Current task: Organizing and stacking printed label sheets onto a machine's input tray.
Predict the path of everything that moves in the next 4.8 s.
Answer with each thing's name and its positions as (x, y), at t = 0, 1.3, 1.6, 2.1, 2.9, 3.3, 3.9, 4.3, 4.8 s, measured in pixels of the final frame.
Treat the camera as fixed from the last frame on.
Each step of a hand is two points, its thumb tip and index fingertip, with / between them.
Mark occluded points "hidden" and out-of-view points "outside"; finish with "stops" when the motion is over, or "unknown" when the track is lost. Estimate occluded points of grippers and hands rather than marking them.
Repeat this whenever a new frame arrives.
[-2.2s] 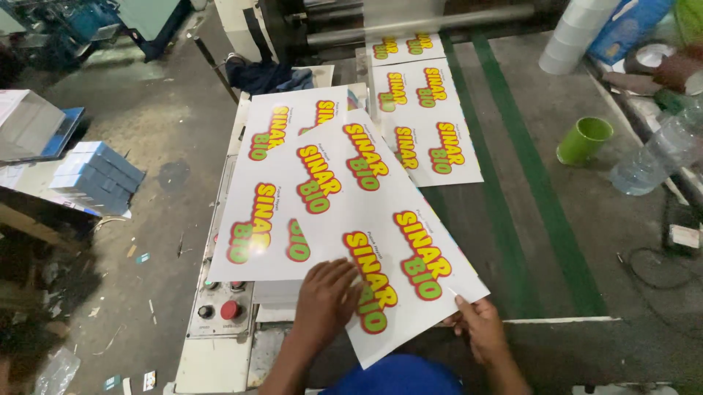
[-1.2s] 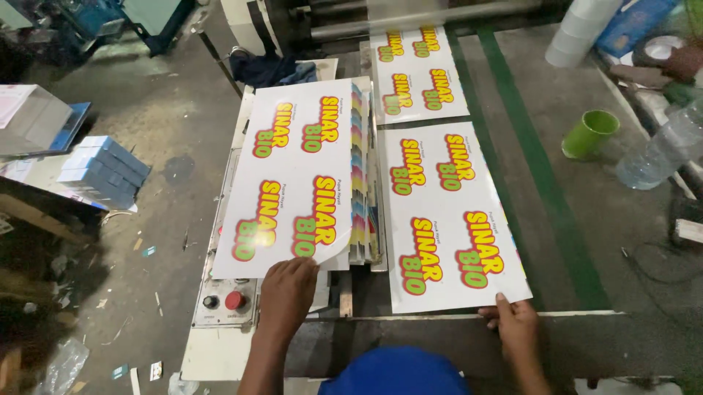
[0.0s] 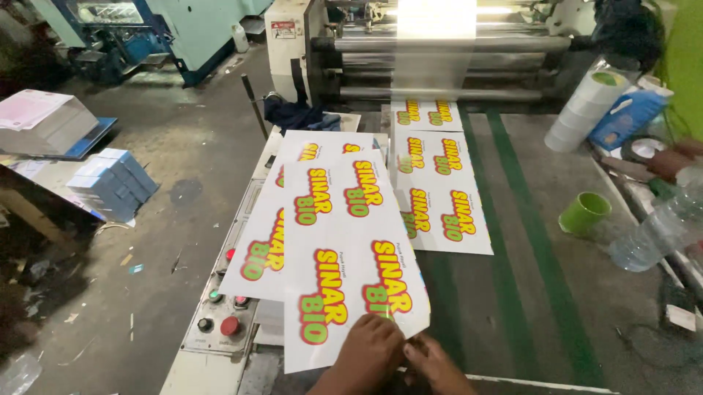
SINAR BIO printed label sheet: (349, 239) (438, 248) (437, 231) (429, 151) stops
SINAR BIO printed label sheet: (275, 208) (309, 205) (310, 208) (341, 248) (441, 265) (453, 275) (442, 244) (440, 146) (440, 146)
SINAR BIO printed label sheet: hidden hidden hidden (267, 212) (267, 212) (309, 205) (308, 211) (319, 245) (362, 258)
left hand: (399, 349)/(396, 339) (322, 308)/(319, 302) (321, 308)/(318, 301) (410, 357)/(405, 349) (321, 309)/(317, 288) (321, 299)/(318, 292) (317, 302)/(317, 293) (352, 333)/(349, 323) (405, 379)/(404, 340)
right hand: (407, 343)/(399, 335) (488, 345)/(483, 344) (486, 322)/(483, 319) (425, 357)/(416, 341) (508, 375)/(503, 371) (512, 386)/(507, 381) (490, 324)/(486, 319) (468, 336)/(466, 325) (429, 342)/(425, 330)

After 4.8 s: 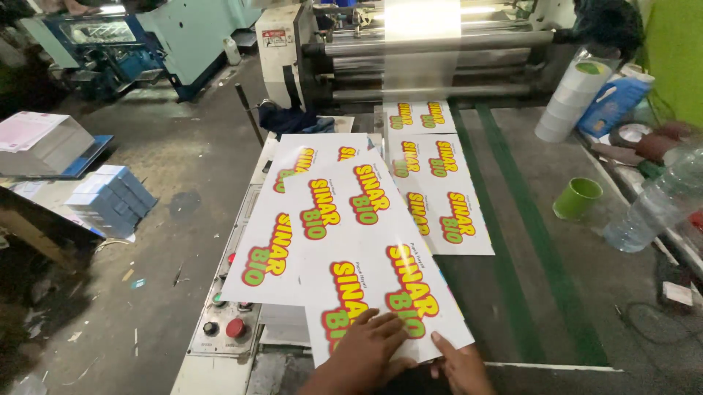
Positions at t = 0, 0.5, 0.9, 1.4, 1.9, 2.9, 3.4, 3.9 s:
SINAR BIO printed label sheet: (365, 252) (433, 261) (457, 276) (446, 239) (442, 148) stops
SINAR BIO printed label sheet: (280, 208) (280, 208) (347, 192) (362, 188) (403, 193) (445, 252) (463, 265) (445, 232)
SINAR BIO printed label sheet: hidden hidden hidden hidden (265, 230) (265, 230) (322, 205) (321, 208)
left hand: (413, 369)/(410, 332) (328, 313)/(309, 279) (309, 299)/(308, 291) (317, 299)/(312, 292) (351, 319)/(351, 308) (331, 315)/(319, 288) (331, 299)/(328, 290) (335, 303)/(333, 297)
right hand: (434, 335)/(429, 324) (502, 351)/(504, 340) (519, 382)/(523, 374) (483, 332)/(479, 333) (460, 336)/(457, 325) (506, 356)/(500, 355) (519, 382)/(513, 385) (484, 329)/(481, 330)

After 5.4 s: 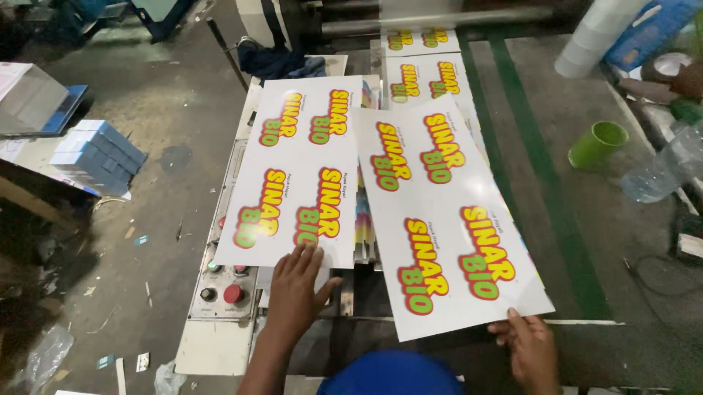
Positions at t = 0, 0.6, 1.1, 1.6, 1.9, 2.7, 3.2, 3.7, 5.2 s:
SINAR BIO printed label sheet: (442, 208) (468, 226) (446, 205) (439, 162) (431, 56) stops
SINAR BIO printed label sheet: (297, 162) (302, 165) (296, 167) (295, 169) (295, 176) (410, 216) (455, 232) (445, 185) (418, 50)
SINAR BIO printed label sheet: hidden hidden hidden hidden hidden (281, 166) (296, 166) (294, 168) (468, 248)
left hand: (333, 275)/(321, 253) (313, 269)/(314, 261) (313, 270)/(313, 262) (310, 272)/(311, 263) (331, 272)/(328, 256) (350, 279)/(336, 253) (316, 276)/(317, 267) (313, 270)/(312, 260) (321, 280)/(317, 263)
right hand: (511, 311)/(505, 310) (528, 334)/(522, 331) (492, 298)/(487, 297) (475, 235)/(471, 231) (450, 266)/(448, 256) unknown

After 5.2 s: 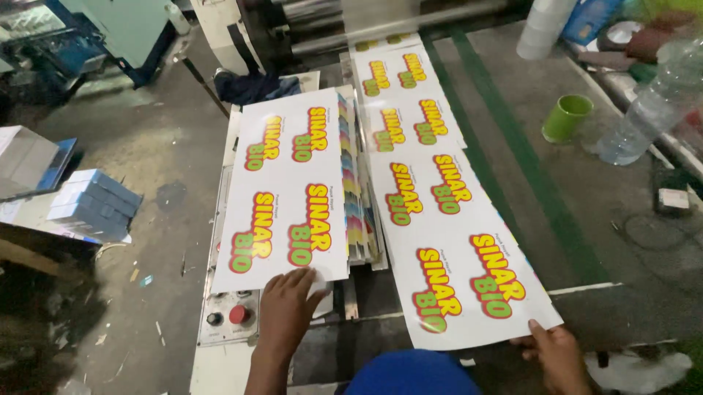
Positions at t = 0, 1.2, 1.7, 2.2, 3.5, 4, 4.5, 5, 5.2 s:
SINAR BIO printed label sheet: (450, 235) (404, 41) (404, 41) (404, 41) (404, 41) (404, 41) (404, 41) (404, 41) hidden
SINAR BIO printed label sheet: (286, 182) (272, 183) (317, 202) (388, 217) (424, 183) (409, 72) stops
SINAR BIO printed label sheet: hidden hidden (227, 201) (227, 201) (249, 203) (348, 189) (433, 195) (465, 205) (464, 214)
SINAR BIO printed label sheet: hidden hidden hidden hidden hidden (282, 180) (282, 180) (309, 177) (299, 180)
left hand: (319, 288)/(313, 272) (302, 274)/(299, 263) (390, 306)/(388, 282) (337, 290)/(332, 273) (294, 286)/(291, 277) (391, 295)/(389, 281) (405, 296)/(401, 276) (337, 282)/(331, 267) (328, 276)/(328, 269)
right hand: (531, 323)/(525, 319) (485, 281)/(485, 272) (396, 293)/(385, 296) (477, 303)/(473, 298) (485, 244)/(481, 245) (433, 290)/(422, 282) (466, 291)/(460, 293) (514, 301)/(506, 295) (521, 309)/(514, 303)

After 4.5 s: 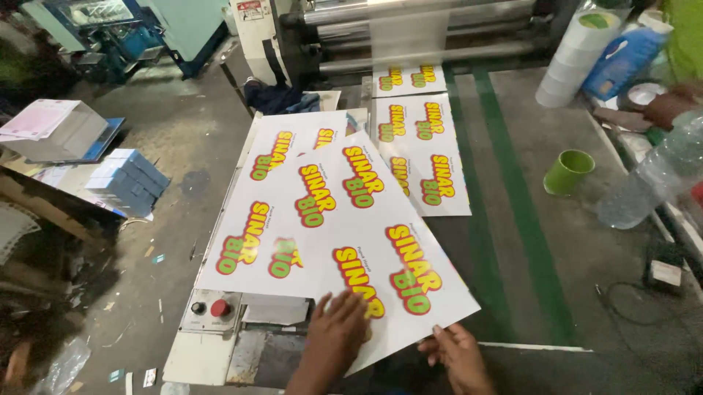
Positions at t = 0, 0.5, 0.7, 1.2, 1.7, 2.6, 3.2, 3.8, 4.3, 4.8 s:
SINAR BIO printed label sheet: (362, 237) (417, 247) (418, 255) (390, 227) (326, 104) stops
SINAR BIO printed label sheet: (269, 192) (269, 199) (253, 202) (230, 206) (214, 231) (346, 252) (360, 261) (300, 145) stops
SINAR BIO printed label sheet: hidden hidden hidden hidden (220, 208) (220, 208) (259, 189) (262, 207) (292, 238) (363, 242)
left hand: (362, 324)/(362, 303) (301, 298)/(299, 282) (291, 291)/(293, 285) (282, 289)/(280, 283) (335, 319)/(333, 308) (296, 300)/(286, 276) (278, 277)/(275, 271) (293, 296)/(290, 288) (379, 353)/(376, 333) (303, 288)/(291, 266)
right hand: (434, 328)/(429, 329) (484, 347)/(479, 339) (491, 357)/(487, 349) (458, 308)/(456, 305) (409, 323)/(407, 311) (487, 349)/(483, 344) (509, 365)/(507, 359) (486, 327)/(495, 319) (402, 337)/(396, 326) (476, 345)/(470, 342)

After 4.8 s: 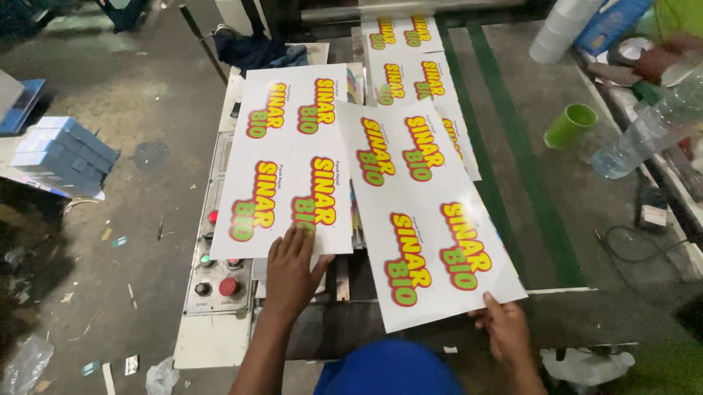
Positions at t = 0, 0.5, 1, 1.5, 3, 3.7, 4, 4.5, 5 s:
SINAR BIO printed label sheet: (417, 202) (455, 223) (438, 208) (401, 64) stops
SINAR BIO printed label sheet: (287, 151) (294, 155) (291, 160) (271, 167) (446, 225) (428, 180) (424, 153) (415, 113) (415, 113)
SINAR BIO printed label sheet: hidden hidden hidden (329, 207) (290, 161) (287, 160) (285, 160) (275, 159) (283, 156)
left hand: (328, 257)/(313, 235) (305, 250)/(303, 246) (305, 249)/(301, 245) (297, 244)/(294, 239) (317, 261)/(314, 250) (320, 263)/(311, 252) (315, 260)/(312, 252) (285, 238)/(282, 227) (301, 243)/(298, 233)
right hand: (487, 296)/(479, 295) (512, 320)/(507, 316) (485, 293)/(482, 294) (486, 285)/(489, 274) (507, 316)/(502, 314) (473, 257)/(470, 258) (462, 218)/(459, 218) (427, 216)/(440, 194) (414, 188)/(423, 170)

